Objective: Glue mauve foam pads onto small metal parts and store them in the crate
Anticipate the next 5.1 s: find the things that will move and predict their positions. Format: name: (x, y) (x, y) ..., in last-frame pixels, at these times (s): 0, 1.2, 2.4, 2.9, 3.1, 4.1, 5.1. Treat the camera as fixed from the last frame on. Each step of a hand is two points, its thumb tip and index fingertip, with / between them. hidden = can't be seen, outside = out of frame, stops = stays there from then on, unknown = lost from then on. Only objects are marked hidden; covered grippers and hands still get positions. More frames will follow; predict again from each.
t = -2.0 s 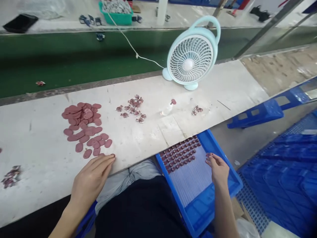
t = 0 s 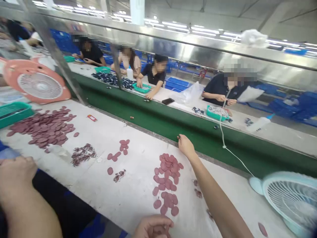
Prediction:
clear glue bottle: (251, 236) (251, 236) (251, 236) (251, 236) (251, 236) outside outside
mauve oval foam pad: (159, 231) hidden (162, 204) (189, 231) outside outside outside
small metal part: (132, 118) (155, 127) hidden hidden hidden hidden hidden
right hand: (175, 139)/(176, 136) (152, 131)/(153, 129) (198, 228)/(203, 207) outside/(206, 222) outside/(246, 235) outside outside

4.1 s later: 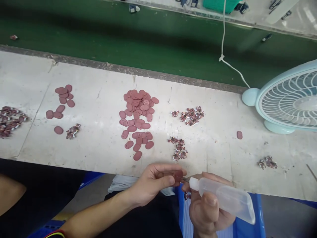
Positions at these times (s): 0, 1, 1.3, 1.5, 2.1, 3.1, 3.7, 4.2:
clear glue bottle: (224, 198) (230, 205) (237, 209) (235, 216) (240, 202) (228, 155) stops
mauve oval foam pad: (177, 176) (177, 177) (177, 177) (176, 178) (175, 178) (160, 169) (174, 183) (175, 180)
small metal part: hidden hidden hidden hidden hidden (192, 163) (180, 184) (181, 179)
left hand: (175, 180)/(181, 167) (175, 180)/(181, 168) (173, 179)/(180, 169) (172, 180)/(179, 169) (172, 181)/(178, 169) (158, 170)/(164, 161) (172, 191)/(170, 184) (172, 184)/(172, 187)
right hand: (208, 190)/(207, 176) (214, 195)/(211, 179) (220, 201)/(214, 180) (219, 208)/(213, 187) (226, 198)/(215, 180) (191, 166)/(192, 164) (179, 189)/(176, 179) (180, 186)/(177, 179)

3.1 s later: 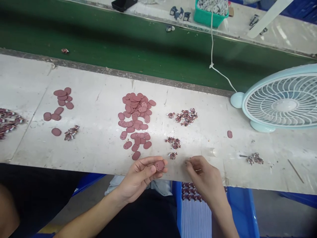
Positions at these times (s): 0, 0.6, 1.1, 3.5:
mauve oval foam pad: (159, 165) (172, 178) (173, 175) (239, 202)
small metal part: (188, 161) (178, 178) (178, 173) (239, 202)
left hand: (157, 167)/(162, 159) (170, 184)/(169, 178) (170, 179)/(170, 181) (125, 152)/(125, 144)
right hand: (187, 163)/(189, 162) (177, 182)/(173, 173) (177, 180)/(175, 173) (242, 197)/(241, 196)

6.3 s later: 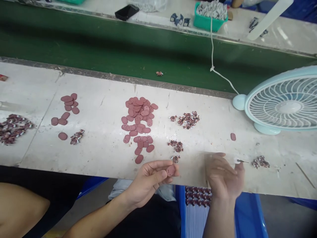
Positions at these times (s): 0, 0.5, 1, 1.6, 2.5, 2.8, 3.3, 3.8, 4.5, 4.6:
mauve oval foam pad: (170, 171) (157, 162) (150, 161) (173, 178) (174, 179) (175, 180) (191, 183) (265, 226) (232, 206) (232, 205)
small metal part: (159, 73) (159, 73) (167, 93) (176, 181) (178, 181) (180, 181) (197, 184) (278, 230) (236, 207) (235, 206)
left hand: (167, 172)/(171, 164) (154, 161)/(159, 155) (148, 162)/(152, 154) (171, 181)/(171, 173) (172, 181)/(171, 185) (172, 182)/(173, 185) (169, 177)/(172, 173) (148, 165)/(159, 159) (149, 162)/(161, 159) (150, 162)/(160, 158)
right hand: (241, 161)/(228, 156) (168, 75)/(169, 76) (168, 98)/(168, 100) (178, 181)/(175, 176) (177, 183)/(176, 178) (178, 183)/(178, 178) (198, 185)/(198, 179) (270, 228)/(269, 225) (232, 201)/(235, 201) (231, 201)/(235, 201)

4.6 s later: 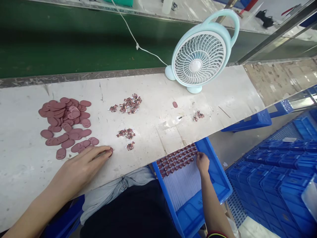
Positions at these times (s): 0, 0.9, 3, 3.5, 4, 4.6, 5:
clear glue bottle: (171, 122) (171, 122) hidden hidden (166, 150) hidden hidden
mauve oval foam pad: (110, 151) (120, 164) (124, 165) (123, 164) (121, 164) (101, 163) (76, 174)
left hand: (98, 163)/(112, 153) (115, 166)/(120, 158) (122, 167)/(126, 158) (121, 166)/(124, 157) (120, 165)/(122, 156) (98, 166)/(102, 158) (68, 177)/(80, 166)
right hand: (196, 153)/(199, 151) (183, 124)/(169, 123) unknown

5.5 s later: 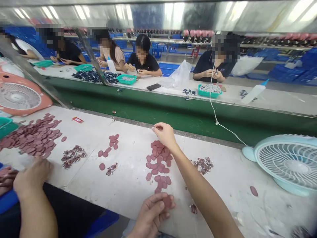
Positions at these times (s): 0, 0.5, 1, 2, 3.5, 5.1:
clear glue bottle: hidden (246, 223) (246, 223) (246, 223) (246, 223) outside
mauve oval foam pad: (182, 216) (193, 223) (195, 233) outside outside hidden
small metal part: (158, 128) (199, 231) (199, 233) outside outside hidden
right hand: (154, 128)/(155, 128) (201, 237)/(200, 229) (199, 237)/(197, 231) outside outside outside

